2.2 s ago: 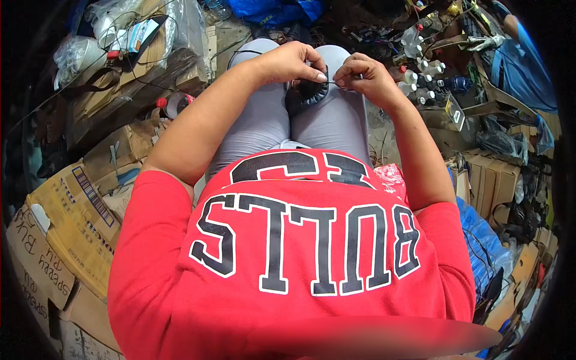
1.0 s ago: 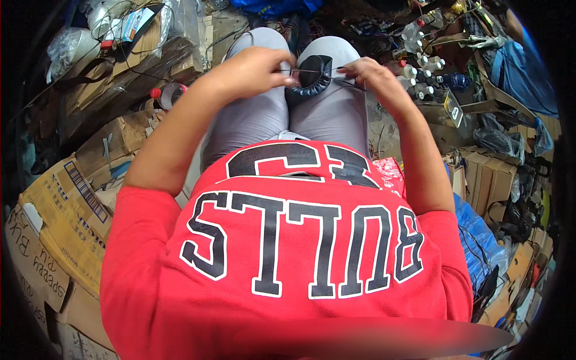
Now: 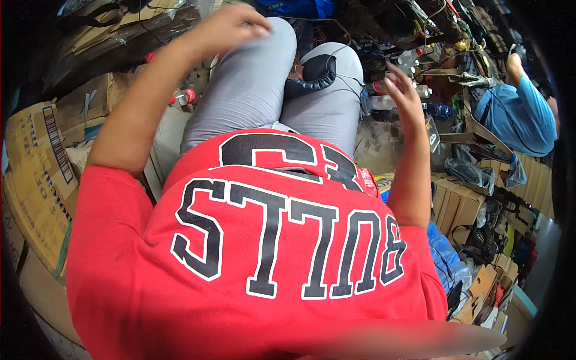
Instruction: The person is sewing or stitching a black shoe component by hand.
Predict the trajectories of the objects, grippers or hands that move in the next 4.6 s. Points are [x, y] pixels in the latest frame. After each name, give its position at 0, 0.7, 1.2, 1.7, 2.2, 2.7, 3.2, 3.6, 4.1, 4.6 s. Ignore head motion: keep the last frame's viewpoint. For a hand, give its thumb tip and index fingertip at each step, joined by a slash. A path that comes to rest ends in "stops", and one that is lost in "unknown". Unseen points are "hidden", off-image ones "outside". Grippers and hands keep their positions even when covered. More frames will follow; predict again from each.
black leather shoe: [316, 73] [320, 82] [330, 77] [318, 77] stops
metal sewing needle: hidden hidden [351, 76] hidden hidden hidden [341, 82] stops
black thread: [347, 83] [351, 114] [360, 102] [348, 96] [344, 91] [347, 94] [351, 111] [352, 115] [360, 123] [356, 123]
left hand: [261, 33]/[266, 28] [299, 106]/[304, 90] [315, 101]/[324, 80] [309, 72]/[310, 62] [337, 73]/[335, 64] [335, 72]/[333, 68] [327, 71]/[336, 72] [325, 70]/[337, 72] [338, 78]/[342, 76] [336, 77]/[340, 77]
right hand: [383, 82]/[386, 67] [329, 89]/[341, 93] [347, 78]/[349, 89] [336, 77]/[338, 83] [349, 97]/[357, 110] [359, 99]/[363, 110] [349, 92]/[346, 85] stops

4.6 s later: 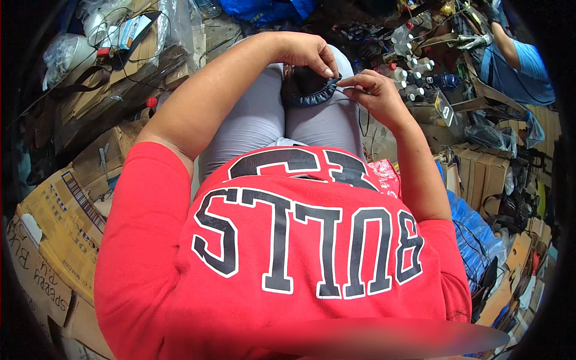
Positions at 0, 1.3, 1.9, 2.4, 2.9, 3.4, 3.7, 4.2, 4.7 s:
metal sewing needle: [339, 87] [329, 86] [331, 85] [332, 86] [331, 85] [333, 84] [316, 78] hidden hidden
black thread: [362, 121] [313, 94] [360, 116] [362, 118] [363, 120] [360, 122] [347, 98] [348, 95] [339, 92]
left hand: [330, 81]/[336, 78] [294, 85]/[304, 79] [303, 78]/[314, 75] [305, 76]/[316, 75] [308, 79]/[320, 77] [323, 82]/[325, 78] [308, 79]/[304, 76] [314, 79]/[318, 76] [311, 81]/[310, 77]
right hand: [348, 94]/[340, 84] [342, 108]/[334, 91] [355, 98]/[338, 86] [357, 95]/[338, 86] [345, 99]/[334, 86] [335, 90]/[333, 82] [346, 90]/[351, 89] [368, 105]/[370, 104] [347, 86]/[347, 85]

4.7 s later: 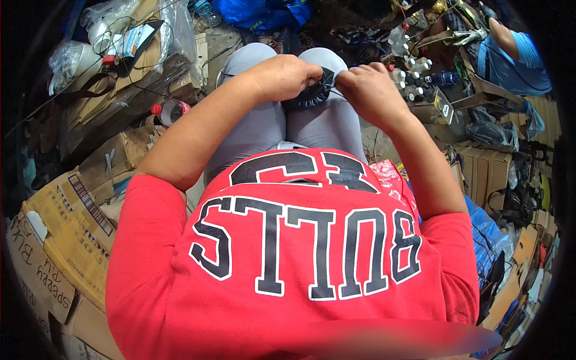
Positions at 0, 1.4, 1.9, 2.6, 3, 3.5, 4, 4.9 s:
metal sewing needle: hidden hidden hidden [336, 76] [331, 84] [330, 90] [322, 87] hidden
black thread: [338, 94] [336, 88] [336, 88] [344, 90] [346, 93] [339, 100] [355, 110] [344, 91]
left hand: [310, 84]/[309, 80] [33, 91]/[30, 94] [241, 72]/[233, 82] [320, 80]/[322, 72] [324, 82]/[320, 79] [317, 89]/[326, 82] [318, 83]/[323, 70] [267, 25]/[268, 48]
right hand: [345, 87]/[346, 86] [473, 168]/[477, 164] [365, 90]/[370, 102] [348, 80]/[343, 73] [340, 86]/[336, 81] [344, 97]/[337, 92] [336, 92]/[333, 89] [382, 77]/[376, 93]

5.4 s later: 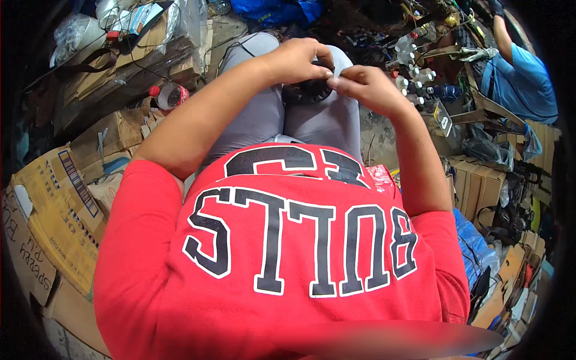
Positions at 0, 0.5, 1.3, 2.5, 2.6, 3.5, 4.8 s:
black thread: [351, 103] [347, 100] [352, 116] [357, 119] stops
left hand: [326, 73]/[327, 65] [335, 81]/[329, 75] [324, 81]/[331, 79] [322, 81]/[334, 78] [322, 81]/[335, 78] [302, 78]/[316, 74] [311, 84]/[315, 78]
right hand: [335, 85]/[340, 91] [359, 106]/[373, 119] [353, 100]/[344, 90] [348, 95]/[342, 87] [346, 94]/[340, 86] [351, 102]/[336, 87] [338, 92]/[332, 80]

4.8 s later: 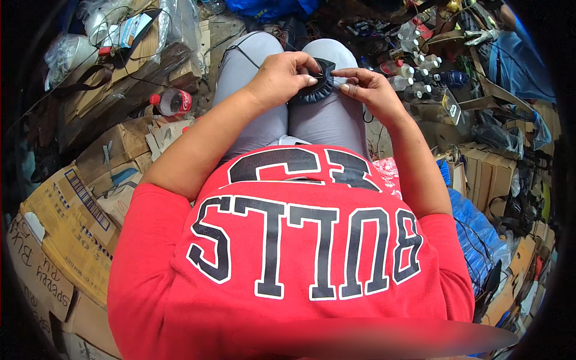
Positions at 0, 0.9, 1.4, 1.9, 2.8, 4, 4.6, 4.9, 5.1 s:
metal sewing needle: [329, 76] [318, 77] hidden hidden hidden hidden [336, 79] [333, 82] [331, 82]
black thread: [364, 113] [343, 90] [352, 93] [340, 93] [345, 84] [346, 87] [354, 92] [363, 122] [344, 95]
left hand: [311, 80]/[315, 74] [310, 77]/[308, 73] [315, 75]/[318, 74] [288, 80]/[297, 77] [113, 56]/[112, 45] [264, 54]/[269, 34] [325, 77]/[325, 71] [324, 79]/[330, 76] [321, 84]/[332, 79]
right hand: [340, 88]/[332, 75] [352, 89]/[351, 87] [374, 65]/[375, 61] [352, 84]/[345, 82] [427, 110]/[425, 102] [392, 98]/[387, 88] [345, 80]/[341, 75] [344, 90]/[340, 83] [347, 93]/[339, 86]

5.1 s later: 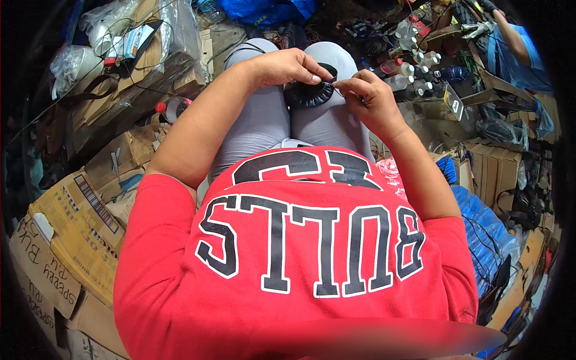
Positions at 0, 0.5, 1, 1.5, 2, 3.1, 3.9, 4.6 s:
black thread: [343, 95] [240, 53] [350, 96] [348, 73] [346, 83] [355, 101] [345, 97] [344, 97]
left hand: [320, 86]/[331, 80] [311, 74]/[321, 71] [179, 23]/[180, 9] [298, 76]/[299, 68] [255, 22]/[264, 26] [302, 110]/[308, 95] [333, 81]/[327, 74] [324, 80]/[332, 77]
right hand: [347, 93]/[338, 86] [345, 84]/[334, 84] [339, 81]/[335, 79] [378, 54]/[370, 60] [385, 57]/[383, 74] [327, 83]/[341, 88] [371, 92]/[377, 107] [348, 93]/[342, 86]

